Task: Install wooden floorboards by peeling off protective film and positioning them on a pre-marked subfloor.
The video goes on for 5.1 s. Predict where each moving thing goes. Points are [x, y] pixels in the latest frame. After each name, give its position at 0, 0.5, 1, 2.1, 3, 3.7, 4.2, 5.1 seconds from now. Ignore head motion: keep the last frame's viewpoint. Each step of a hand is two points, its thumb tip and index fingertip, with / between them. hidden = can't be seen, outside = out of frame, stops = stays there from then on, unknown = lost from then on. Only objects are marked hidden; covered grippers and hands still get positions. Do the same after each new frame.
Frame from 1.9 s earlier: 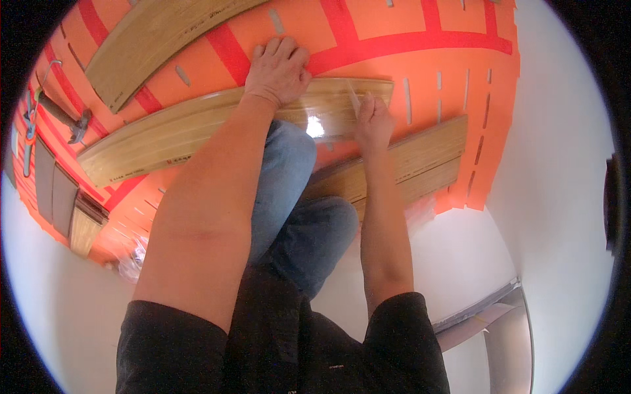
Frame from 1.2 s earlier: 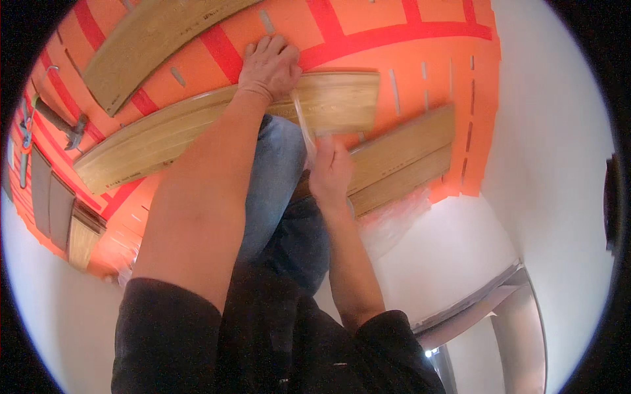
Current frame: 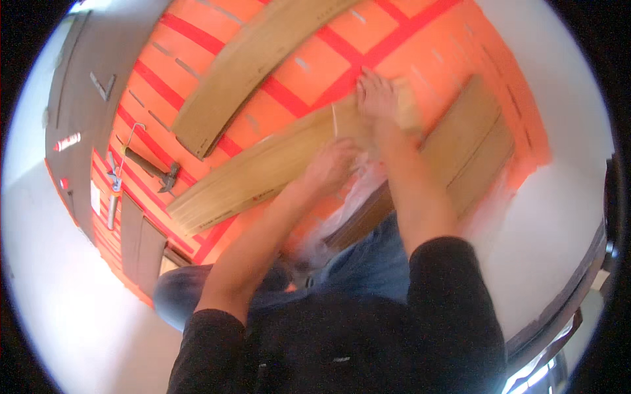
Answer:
wooden floorboard, tan underside and dark brown face: [291, 158] [296, 145] [283, 145] [280, 164] [265, 168] [260, 162] [259, 165] [244, 178]
clear protective film: [350, 148] [291, 209] [237, 233] [224, 244] [220, 224] [213, 247] [217, 232] [222, 235]
left hand: [358, 164]/[361, 157] [276, 251]/[283, 242] [221, 258]/[218, 236] [219, 262]/[228, 264] [223, 253]/[227, 254] [194, 285]/[206, 288] [198, 234]/[199, 226] [220, 252]/[223, 250]
right hand: [358, 83]/[361, 78] [359, 85]/[361, 74] [360, 85]/[362, 73] [283, 125]/[284, 114] [238, 158]/[236, 149] [241, 153]/[243, 144] [248, 151]/[250, 144] [215, 167]/[220, 161]

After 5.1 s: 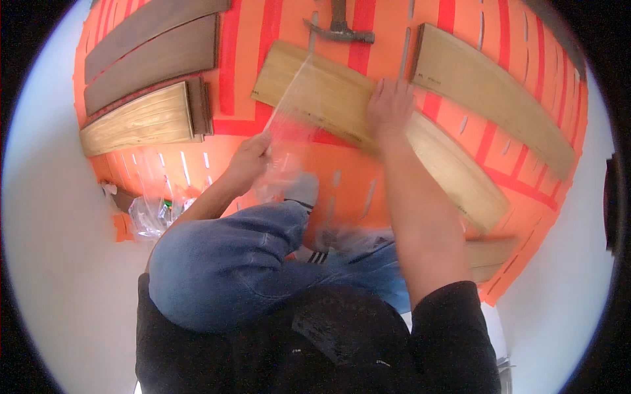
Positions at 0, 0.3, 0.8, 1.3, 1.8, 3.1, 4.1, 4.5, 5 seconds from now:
wooden floorboard, tan underside and dark brown face: [385, 123] [392, 123] [393, 128] [391, 119] [398, 130] [422, 164] [441, 154] [506, 95] [519, 109]
clear protective film: [286, 133] [259, 150] [225, 157] [147, 261] [157, 253] hidden hidden hidden hidden
crumpled white plastic wrapping: hidden hidden hidden hidden hidden outside outside outside [454, 299]
left hand: [267, 150]/[269, 149] [235, 166]/[232, 170] [185, 180]/[191, 195] [128, 290]/[130, 282] [180, 243]/[178, 242] [186, 64]/[210, 62] [268, 109]/[294, 112] [408, 36]/[417, 38] [400, 34]/[388, 24]
right hand: [381, 83]/[385, 84] [379, 84]/[383, 85] [373, 87]/[379, 84] [373, 86]/[381, 87] [440, 176]/[443, 169] [450, 189]/[417, 171] [453, 190]/[446, 166] [495, 200]/[506, 199] [437, 269]/[440, 279]

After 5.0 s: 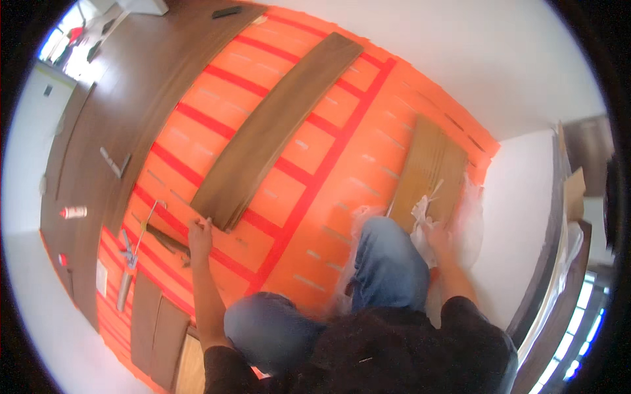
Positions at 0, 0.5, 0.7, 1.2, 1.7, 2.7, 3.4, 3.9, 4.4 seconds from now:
crumpled white plastic wrapping: [434, 225] [421, 250] [416, 269] [405, 275] [419, 345] [325, 342] [319, 383] outside outside
left hand: [204, 216]/[200, 215] [222, 259]/[218, 254] [233, 248]/[231, 243] [242, 180]/[242, 174] [310, 205]/[313, 196] [324, 245]/[325, 234] [321, 218]/[319, 208] [327, 230]/[327, 228] [319, 235]/[320, 229]
right hand: [420, 223]/[439, 217] [419, 249]/[420, 249] [414, 261]/[413, 264] [397, 272]/[392, 277] [447, 344]/[439, 338] outside outside outside outside

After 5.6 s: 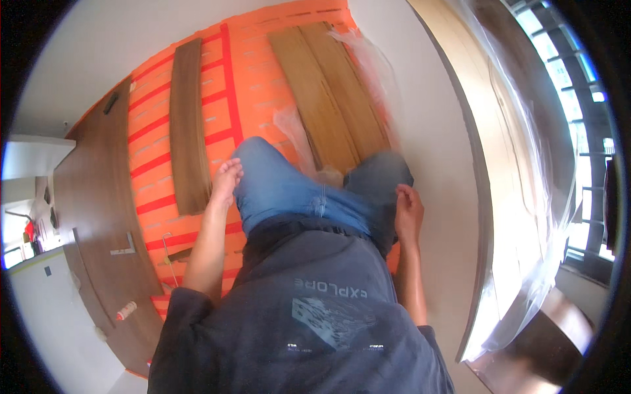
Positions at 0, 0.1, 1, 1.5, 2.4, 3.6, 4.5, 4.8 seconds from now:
wooden floorboard with tan underside: [315, 103] [315, 103] [317, 122] [301, 119] [250, 155] [243, 108] [243, 102] [242, 100]
clear protective film: hidden hidden [319, 121] [303, 118] [248, 153] [239, 84] stops
small translucent plastic strip: hidden hidden [351, 183] [320, 184] [315, 174] hidden hidden hidden
left hand: [241, 163]/[242, 159] [257, 156]/[257, 152] [321, 160]/[307, 163] [293, 147]/[291, 149] [237, 203]/[242, 215] [231, 109]/[222, 108] stops
right hand: [401, 194]/[399, 188] [406, 196]/[403, 190] [335, 197]/[335, 191] [323, 199]/[319, 198] [327, 180]/[335, 178] [241, 67]/[242, 64] stops

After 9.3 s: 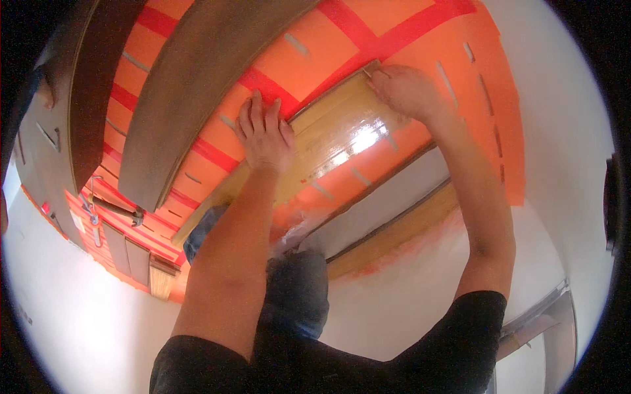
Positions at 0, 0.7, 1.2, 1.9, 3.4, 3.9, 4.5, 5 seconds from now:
wooden floorboard with tan underside: [296, 153] [298, 151] [306, 171] [304, 162] [226, 237] [202, 372] [202, 372] [236, 266]
clear protective film: [335, 126] [337, 120] [348, 105] [345, 130] [253, 285] [249, 311] [242, 266] [253, 233]
left hand: [283, 122]/[276, 102] [282, 122]/[275, 101] [280, 117]/[274, 98] [279, 119]/[274, 98] [267, 134]/[273, 116] [253, 270]/[262, 258] [236, 259]/[249, 250] [283, 157]/[297, 138]
right hand: [376, 84]/[378, 75] [364, 77]/[374, 75] [351, 68]/[368, 78] [333, 152]/[351, 163] [261, 356]/[268, 353] [254, 359]/[270, 357] [234, 285]/[250, 263] [249, 249]/[248, 244]

